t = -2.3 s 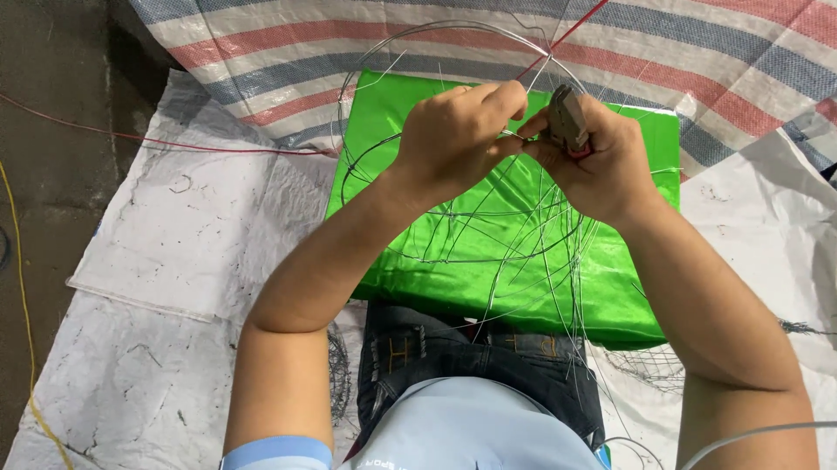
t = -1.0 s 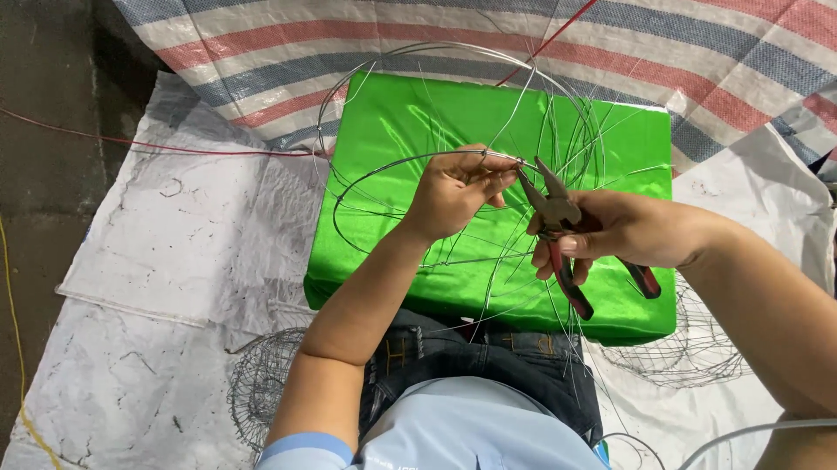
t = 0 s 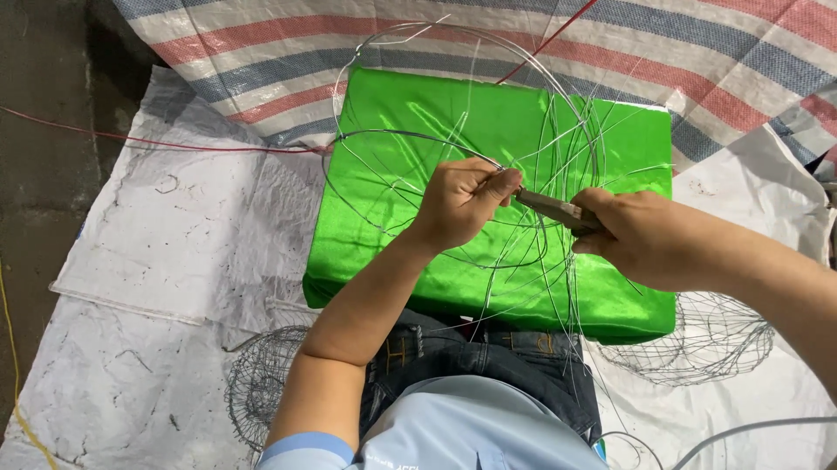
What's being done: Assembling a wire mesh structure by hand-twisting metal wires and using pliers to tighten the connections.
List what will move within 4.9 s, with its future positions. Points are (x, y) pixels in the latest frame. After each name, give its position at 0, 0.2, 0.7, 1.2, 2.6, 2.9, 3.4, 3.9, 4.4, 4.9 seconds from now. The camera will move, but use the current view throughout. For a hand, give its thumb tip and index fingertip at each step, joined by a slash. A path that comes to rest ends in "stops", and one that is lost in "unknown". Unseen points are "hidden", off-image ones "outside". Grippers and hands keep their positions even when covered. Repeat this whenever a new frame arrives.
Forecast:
red and black pliers: (575, 217) (572, 214) (605, 224) (587, 264) (579, 271) (578, 261) (565, 253) (561, 254) (562, 231) (564, 247)
two-ring wire frame: (458, 146) (444, 145) (450, 163) (450, 176) (453, 190) (455, 187) (451, 183) (452, 181) (452, 177) (455, 175)
left hand: (518, 181)/(504, 209) (522, 180)/(500, 209) (520, 186)/(514, 205) (528, 204)/(506, 223) (554, 217)/(521, 241) (554, 204)/(528, 233) (547, 186)/(521, 221) (547, 186)/(521, 217) (550, 181)/(523, 214) (551, 179)/(524, 214)
right hand: (577, 242)/(590, 238) (578, 233)/(601, 229) (609, 246)/(628, 256) (566, 290)/(575, 290) (568, 300)/(584, 294) (565, 288)/(582, 270) (547, 274)/(548, 243) (524, 268)/(537, 249) (537, 259)/(560, 232) (528, 254)/(543, 250)

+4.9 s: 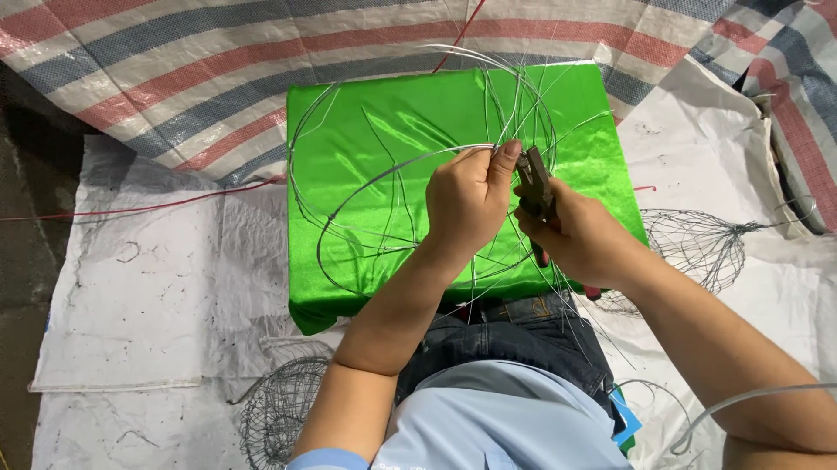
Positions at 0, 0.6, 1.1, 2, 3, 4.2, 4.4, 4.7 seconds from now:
red and black pliers: (541, 206) (530, 191) (536, 182) (517, 184) (630, 225) (581, 197) (580, 215) (580, 215)
two-ring wire frame: (421, 162) (416, 162) (425, 168) (421, 161) (402, 145) (424, 178) (442, 187) (419, 202)
left hand: (515, 142)/(497, 183) (510, 143)/(499, 179) (521, 142)/(512, 178) (494, 135)/(487, 177) (436, 83)/(426, 44) (531, 216)/(535, 223) (545, 255)/(549, 259) (504, 264)/(512, 269)
right hand: (510, 222)/(522, 214) (515, 221)/(522, 201) (520, 204)/(532, 188) (500, 209)/(505, 189) (604, 245)/(593, 192) (558, 150)/(565, 132) (579, 73)/(526, 91) (566, 60)/(499, 85)

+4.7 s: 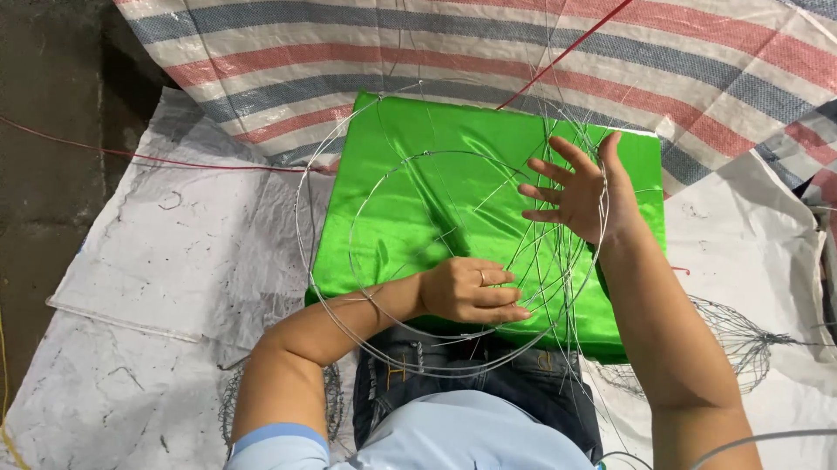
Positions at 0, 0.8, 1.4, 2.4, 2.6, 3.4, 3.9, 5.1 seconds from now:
two-ring wire frame: (451, 228) (458, 191) (459, 181) (469, 197) (477, 205) (468, 197) (457, 214) (464, 226)
left hand: (518, 308)/(524, 315) (465, 254)/(461, 225) (449, 203)/(437, 173) (466, 220)/(458, 184) (437, 242)/(439, 195) (368, 162)/(432, 150) (456, 192)/(465, 167) (462, 208)/(464, 183)
right hand: (623, 132)/(553, 140) (581, 160)/(570, 143) (601, 165)/(588, 144) (629, 196)/(619, 168) (648, 198)/(637, 175) (616, 185)/(603, 163) (603, 189)/(588, 168) (617, 189)/(599, 170)

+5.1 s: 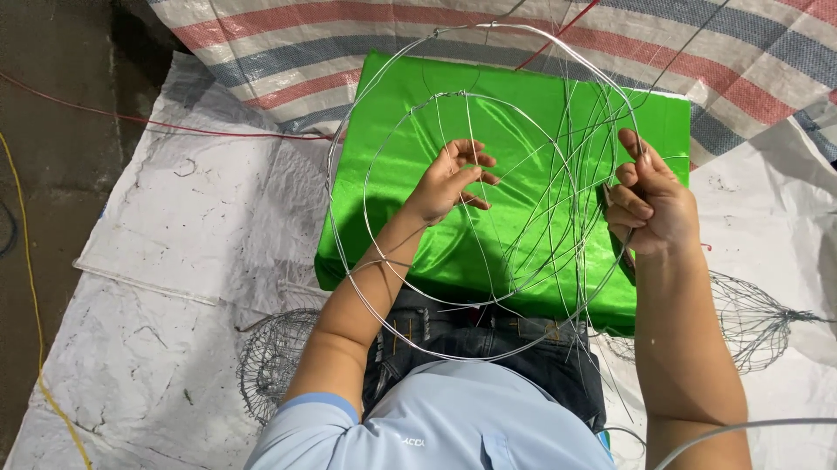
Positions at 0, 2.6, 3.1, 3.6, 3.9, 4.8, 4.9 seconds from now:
two-ring wire frame: (479, 192) (432, 165) (494, 212) (491, 216) (487, 207) (467, 213) (467, 212)
left hand: (478, 173)/(482, 147) (398, 140)/(404, 113) (462, 174)/(478, 151) (460, 179)/(473, 159) (387, 169)/(395, 155) (411, 83)/(430, 60) (415, 85)/(433, 65)

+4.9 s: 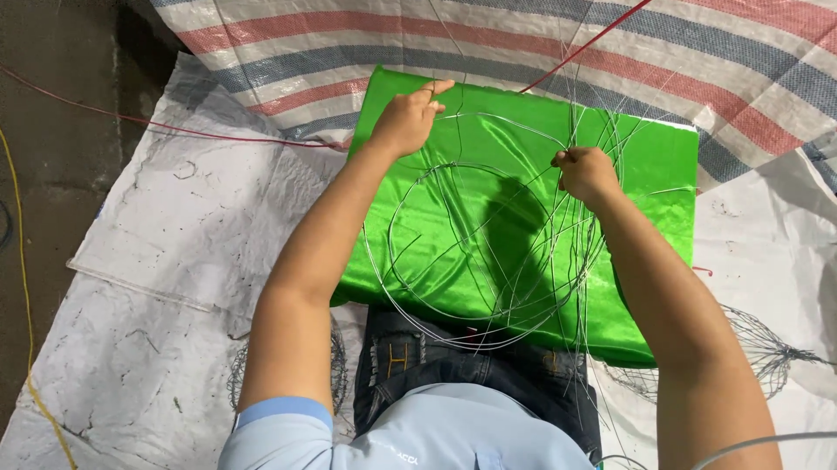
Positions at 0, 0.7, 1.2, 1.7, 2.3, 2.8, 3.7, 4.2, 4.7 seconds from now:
two-ring wire frame: (477, 232) (474, 237) (476, 239) (472, 233) (469, 223) (458, 218) (454, 191) stops
left hand: (430, 104)/(450, 84) (433, 97)/(456, 63) (407, 62)/(416, 105) (408, 78)/(423, 103) (398, 122)/(394, 102) (348, 257)/(378, 233) (338, 211)/(370, 239) (331, 207)/(368, 231) (324, 207)/(367, 229)
right hand: (561, 155)/(554, 166) (557, 154)/(550, 167) (556, 150)/(550, 165) (556, 148)/(548, 163) (551, 155)/(568, 144) (567, 185)/(569, 182) (532, 246)/(516, 251) (538, 257)/(532, 254) (538, 255)/(533, 255)

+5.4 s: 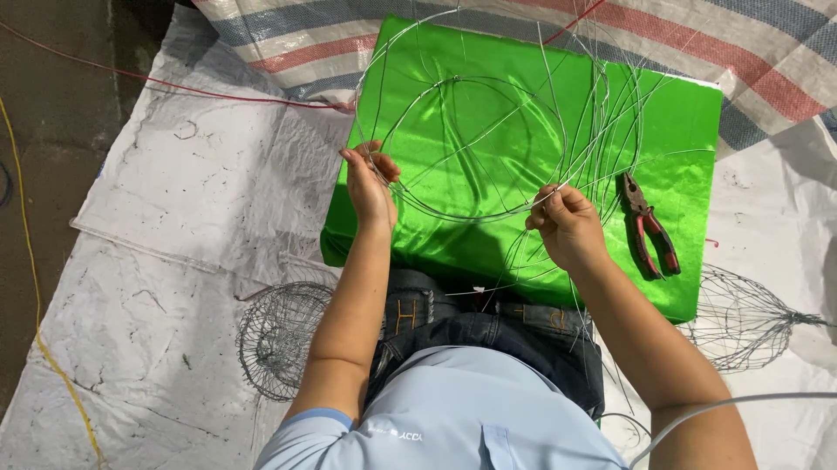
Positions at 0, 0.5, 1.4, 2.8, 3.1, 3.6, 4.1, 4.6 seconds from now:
two-ring wire frame: (475, 128) (471, 120) (474, 123) (478, 148) (477, 148) (477, 147) (470, 142) (456, 139)
left hand: (341, 151)/(377, 145) (482, 210)/(479, 191) (480, 214)/(486, 238) (474, 250)/(485, 246) (488, 259)/(488, 246) (488, 253)/(490, 247) (471, 239)/(477, 235) (435, 223)/(443, 218)
right hand: (555, 195)/(547, 191) (551, 187)/(548, 169) (534, 188)/(531, 164) (498, 246)/(486, 245) (492, 256)/(487, 258) (519, 250)/(516, 243) (540, 243)/(534, 231) (540, 235)/(535, 223)

